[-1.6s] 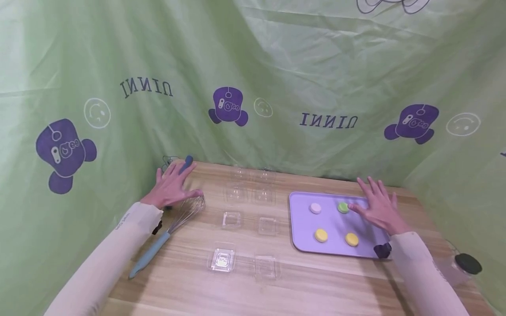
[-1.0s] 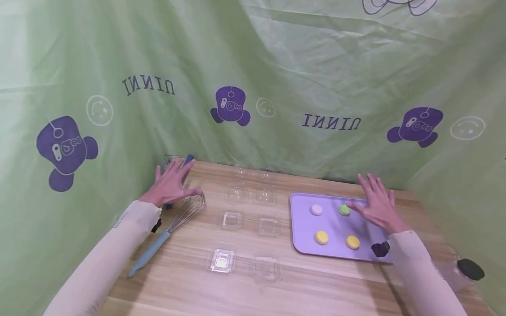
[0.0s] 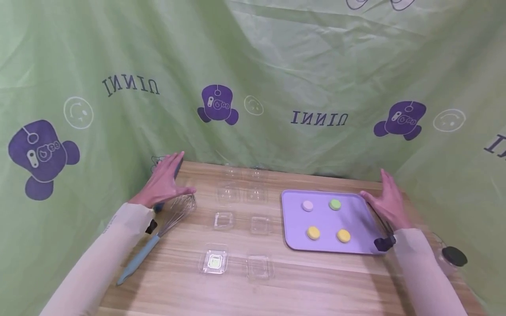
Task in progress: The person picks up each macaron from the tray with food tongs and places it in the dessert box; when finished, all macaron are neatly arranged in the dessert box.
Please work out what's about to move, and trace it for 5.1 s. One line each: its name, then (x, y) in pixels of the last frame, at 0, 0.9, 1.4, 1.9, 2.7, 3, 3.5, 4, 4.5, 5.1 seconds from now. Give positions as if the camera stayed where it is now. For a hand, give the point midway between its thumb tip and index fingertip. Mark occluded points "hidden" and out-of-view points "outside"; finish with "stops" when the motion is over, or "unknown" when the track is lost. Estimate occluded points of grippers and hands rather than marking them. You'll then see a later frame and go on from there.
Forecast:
dark metal food tongs: (381, 219) (381, 219) (381, 219) (381, 219) (381, 219) (382, 217) (382, 217) (381, 217) (390, 212) (394, 191)
left hand: (187, 171) (207, 179) (212, 194) (210, 198) (218, 212) (218, 215) (219, 217) stops
right hand: (375, 181) (397, 191) (397, 201) (391, 215) (387, 218) (387, 217) (386, 219) (386, 219) (396, 215) (397, 194)

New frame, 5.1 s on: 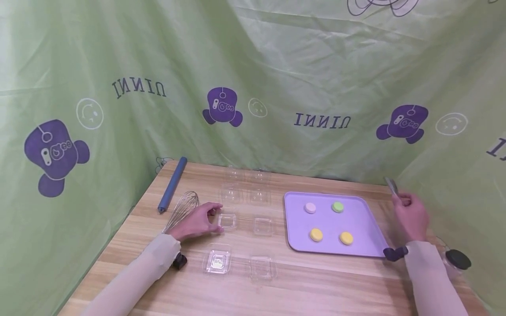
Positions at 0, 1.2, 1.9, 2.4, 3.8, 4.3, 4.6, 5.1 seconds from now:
dark metal food tongs: (396, 192) (334, 194) (323, 209) (324, 209) (327, 202) (326, 185) (313, 182) (282, 179)
pink macaron: (310, 208) (310, 208) (310, 208) (310, 206) (313, 194) (311, 174) (297, 170) (266, 169)
right hand: (399, 196) (337, 198) (327, 212) (327, 214) (330, 204) (327, 187) (313, 184) (283, 180)

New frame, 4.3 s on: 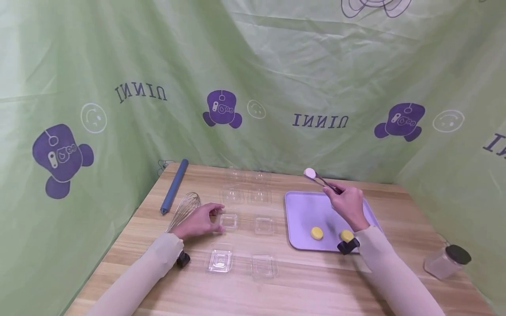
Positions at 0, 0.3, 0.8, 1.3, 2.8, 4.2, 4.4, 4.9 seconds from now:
dark metal food tongs: (325, 183) (312, 180) (281, 178) (253, 186) (241, 215) (266, 180) (277, 175) (316, 167)
pink macaron: (310, 173) (296, 170) (266, 169) (237, 182) (227, 217) (227, 220) hidden hidden
left hand: (224, 220) (224, 220) (224, 219) (225, 219) (225, 220) (235, 203) (246, 208) (259, 219)
right hand: (326, 186) (313, 182) (283, 180) (255, 190) (242, 218) (267, 184) (280, 179) (319, 170)

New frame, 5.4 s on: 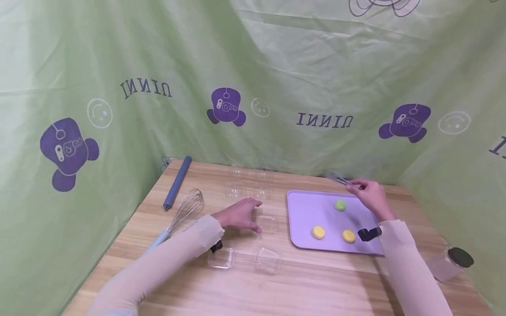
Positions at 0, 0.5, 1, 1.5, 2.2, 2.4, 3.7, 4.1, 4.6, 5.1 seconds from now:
dark metal food tongs: (346, 182) (354, 201) (354, 210) (354, 209) (359, 189) (357, 182) (282, 218) (279, 219) (279, 218) (284, 215)
green macaron: (340, 205) (340, 205) (340, 205) (340, 205) (347, 180) (346, 171) (267, 218) stops
right hand: (349, 185) (359, 205) (360, 214) (359, 214) (364, 193) (363, 185) (285, 221) (281, 223) (283, 221) (287, 218)

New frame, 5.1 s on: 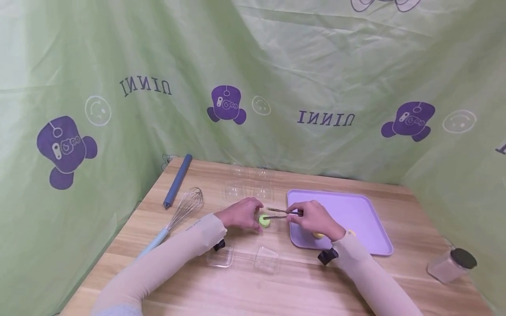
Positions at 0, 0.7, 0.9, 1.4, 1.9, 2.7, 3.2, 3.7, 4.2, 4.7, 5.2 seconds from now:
dark metal food tongs: (284, 214) (305, 199) (314, 199) (333, 210) (344, 225) (339, 234) (335, 236) (335, 235) (340, 207) (302, 197) (256, 225)
yellow macaron: (319, 234) (319, 234) (319, 234) (319, 234) (319, 234) (319, 234) (318, 230) (318, 228) (326, 195) (284, 185) (236, 220)
left hand: (263, 221) (241, 209) (226, 226) (217, 248) (217, 253) (216, 253) (218, 251) stops
right hand: (287, 217) (307, 204) (317, 204) (337, 216) (348, 230) (342, 240) (339, 241) (340, 240) (344, 213) (304, 201) (259, 229)

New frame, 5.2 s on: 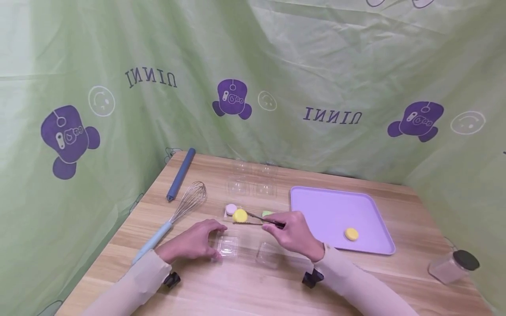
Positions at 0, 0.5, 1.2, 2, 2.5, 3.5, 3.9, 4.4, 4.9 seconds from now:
dark metal food tongs: (260, 221) (245, 237) (242, 244) (242, 242) (256, 223) (349, 196) (367, 209) (371, 234) (368, 241)
yellow macaron: (240, 216) (226, 237) (225, 246) (225, 246) (225, 246) hidden hidden hidden hidden
left hand: (223, 245) (224, 245) (223, 245) (223, 245) (230, 237) (266, 249) stops
right hand: (263, 225) (247, 242) (244, 246) (245, 245) (259, 227) (353, 201) (373, 216) (377, 237) (372, 245)

